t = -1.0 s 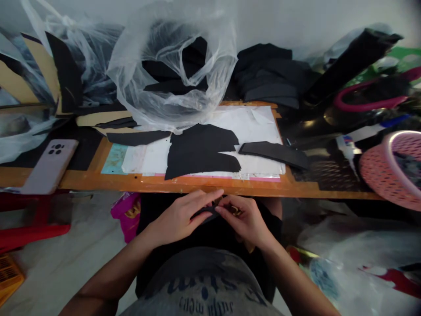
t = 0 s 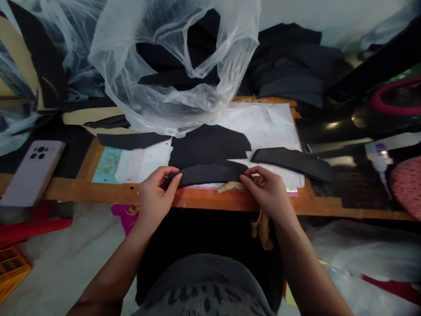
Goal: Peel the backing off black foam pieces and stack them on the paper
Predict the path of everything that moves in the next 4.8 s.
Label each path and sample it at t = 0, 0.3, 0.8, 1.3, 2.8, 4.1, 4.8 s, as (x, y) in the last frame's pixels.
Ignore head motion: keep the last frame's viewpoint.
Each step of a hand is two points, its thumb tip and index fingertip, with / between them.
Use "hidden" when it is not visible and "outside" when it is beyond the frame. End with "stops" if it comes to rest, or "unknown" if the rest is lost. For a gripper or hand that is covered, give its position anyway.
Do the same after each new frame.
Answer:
curved black foam strip: (210, 174) (211, 175) (205, 175) (220, 170) (208, 173) (286, 163) (286, 163)
curved black foam strip: (134, 140) (134, 140) (134, 140) (134, 140) (134, 140) (216, 230) (223, 248)
bunch of tan backing paper: (262, 226) (263, 227) (265, 229) (277, 244) (272, 237) (275, 292) (263, 299)
flat black base piece: hidden hidden hidden (231, 170) (208, 174) hidden hidden
left hand: (179, 175)/(177, 171) (180, 176)/(177, 173) (168, 181)/(161, 170) (209, 182)/(222, 172) (176, 190)/(173, 185) (209, 239)/(224, 229) (220, 246)/(239, 245)
right hand: (240, 176)/(244, 178) (240, 176)/(244, 178) (238, 177)/(244, 177) (246, 186)/(256, 186) (243, 182)/(248, 175) (236, 260)/(239, 258) (239, 266)/(241, 264)

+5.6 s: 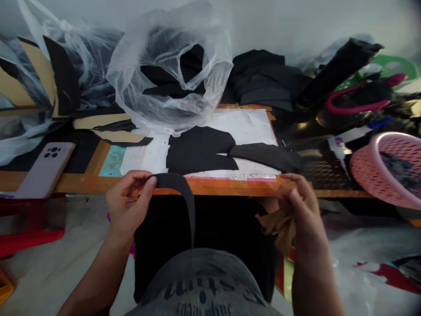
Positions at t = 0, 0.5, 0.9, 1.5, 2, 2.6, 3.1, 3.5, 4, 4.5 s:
curved black foam strip: (182, 186) (208, 172) (204, 163) (204, 165) (206, 165) (260, 155) (264, 155) stops
curved black foam strip: (122, 137) (122, 137) (122, 137) (122, 137) (122, 137) (114, 134) (102, 127) (153, 191) (206, 195) (186, 210)
bunch of tan backing paper: (280, 224) (251, 216) (251, 201) (252, 202) (262, 205) (292, 203) (250, 221) (223, 227) (226, 240) (262, 222)
flat black base piece: (203, 163) (203, 163) (203, 163) (205, 164) (206, 164) (260, 156) hidden hidden hidden hidden
left hand: (156, 178)/(153, 178) (173, 173)/(172, 176) (177, 165)/(175, 170) (178, 166)/(176, 171) (183, 169)/(175, 160) (138, 145)/(141, 136) (150, 161)/(154, 161) (195, 204)/(208, 202) (191, 194)/(198, 194) (179, 174)/(179, 164)
right hand: (286, 187)/(279, 179) (234, 176)/(239, 191) (227, 160)/(239, 173) (227, 164)/(237, 175) (245, 161)/(247, 164) (287, 163)/(294, 161) (227, 180)/(227, 185) (200, 192)/(203, 196) (234, 182)/(231, 189) (249, 187)/(246, 187)

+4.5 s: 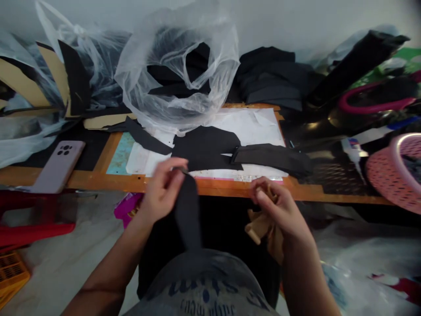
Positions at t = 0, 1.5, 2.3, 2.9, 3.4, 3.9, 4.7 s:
curved black foam strip: (189, 211) (209, 172) (212, 176) (213, 170) (213, 170) (210, 172) (208, 171)
bunch of tan backing paper: (266, 226) (250, 206) (253, 206) (255, 210) (255, 210) (260, 216) (265, 216)
left hand: (182, 174)/(182, 163) (186, 172)/(189, 165) (181, 177)/(192, 172) (185, 166)/(192, 164) (185, 167)/(192, 165) (187, 171)/(183, 161) (181, 175)/(178, 161)
right hand: (253, 189)/(251, 189) (238, 176)/(242, 179) (240, 176)/(243, 178) (238, 172)/(241, 178) (236, 173)/(240, 178) (233, 174)/(243, 180) (245, 176)/(243, 169)

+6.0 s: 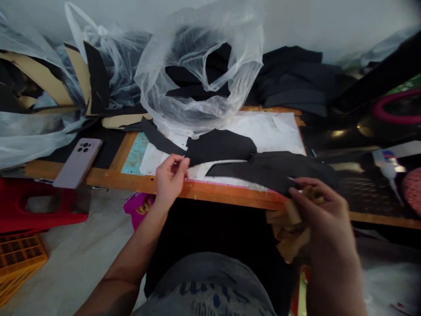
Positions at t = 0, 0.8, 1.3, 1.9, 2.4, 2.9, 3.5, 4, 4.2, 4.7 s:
curved black foam strip: (253, 173) (290, 166) (290, 166) (290, 166) (290, 166) (290, 166) (274, 147) (300, 155) stops
curved black foam strip: (158, 139) (142, 174) (163, 199) (209, 258) (220, 257) (195, 215) (222, 165) (219, 171) (212, 170) (218, 165)
bunch of tan backing paper: (291, 228) (239, 231) (237, 251) (232, 279) (244, 286) (322, 244) (330, 203) (299, 192) (281, 222) (279, 204)
left hand: (188, 158)/(187, 163) (168, 164)/(167, 153) (196, 219)/(201, 215) (210, 252)/(229, 247) (220, 239)/(234, 243) (173, 190)/(172, 187) (195, 156)/(189, 157) (190, 168)/(187, 168) (183, 170)/(178, 173) (190, 169)/(188, 174)
right hand: (289, 187)/(293, 181) (215, 199)/(214, 200) (209, 219)/(208, 213) (218, 251)/(226, 249) (232, 251)/(240, 245) (361, 205)/(369, 215) (273, 156)/(278, 150) (239, 164)/(239, 147) (241, 184)/(244, 182) (249, 163)/(254, 168)

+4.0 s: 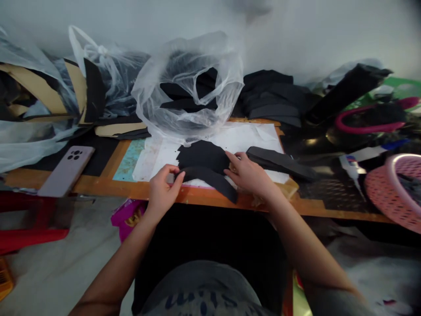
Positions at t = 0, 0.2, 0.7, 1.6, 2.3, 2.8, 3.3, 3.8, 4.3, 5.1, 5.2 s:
curved black foam strip: (209, 176) (203, 175) (209, 171) (209, 171) (208, 172) (212, 172) (212, 177) (267, 157) (274, 162) stops
curved black foam strip: hidden hidden hidden hidden hidden hidden hidden hidden (168, 170) (171, 183) (168, 178)
tan-backed foam strip: (120, 129) (120, 129) (120, 129) (120, 129) (120, 129) (120, 129) (120, 129) (122, 139) (136, 160) (149, 158) (149, 158)
tan-backed foam strip: hidden hidden hidden hidden hidden hidden hidden (110, 134) (127, 141) stops
bunch of tan backing paper: (280, 193) (265, 221) (263, 204) (260, 196) (266, 198) (301, 199) (265, 204) (302, 218) (274, 206) (238, 215) (228, 205)
left hand: (182, 173)/(179, 173) (176, 175)/(171, 178) (183, 175)/(180, 180) (181, 176)/(178, 178) (183, 174)/(180, 177) (184, 174)/(177, 170) (179, 173)/(172, 156) (146, 142)/(147, 139) (157, 175)/(162, 159) (164, 184)/(172, 178) (167, 190)/(174, 188)
right hand: (227, 170)/(227, 154) (229, 187)/(233, 185) (236, 168)/(241, 173) (234, 165)/(242, 173) (233, 167)/(241, 172) (247, 167)/(255, 168) (242, 174)/(243, 172) (278, 169)/(281, 161) (218, 182)/(218, 164) (188, 197)/(187, 186) (179, 192)/(176, 184)

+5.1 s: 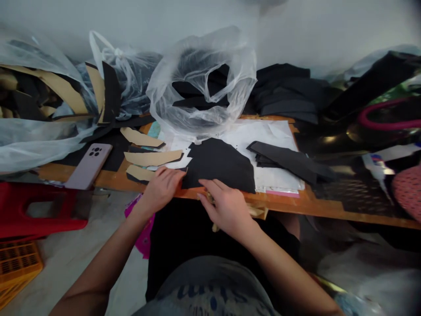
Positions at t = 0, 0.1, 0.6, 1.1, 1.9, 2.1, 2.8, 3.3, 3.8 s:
curved black foam strip: (183, 180) (180, 175) (184, 170) (213, 199) (212, 209) (224, 219) (220, 180) stops
curved black foam strip: (137, 178) (137, 178) (158, 177) stops
bunch of tan backing paper: (250, 213) (240, 203) (223, 223) (245, 254) (268, 243) (255, 236) (266, 219) stops
left hand: (176, 180)/(184, 175) (178, 187)/(185, 185) (165, 170)/(153, 153) (187, 207)/(195, 186) (207, 199)/(221, 195) (221, 211)/(242, 200) (193, 180)/(195, 176) stops
right hand: (200, 194)/(198, 183) (191, 189)/(187, 181) (207, 186)/(210, 191) (230, 211)/(239, 217) (255, 216)/(252, 203) (235, 215)/(238, 214) (247, 182)/(253, 187) stops

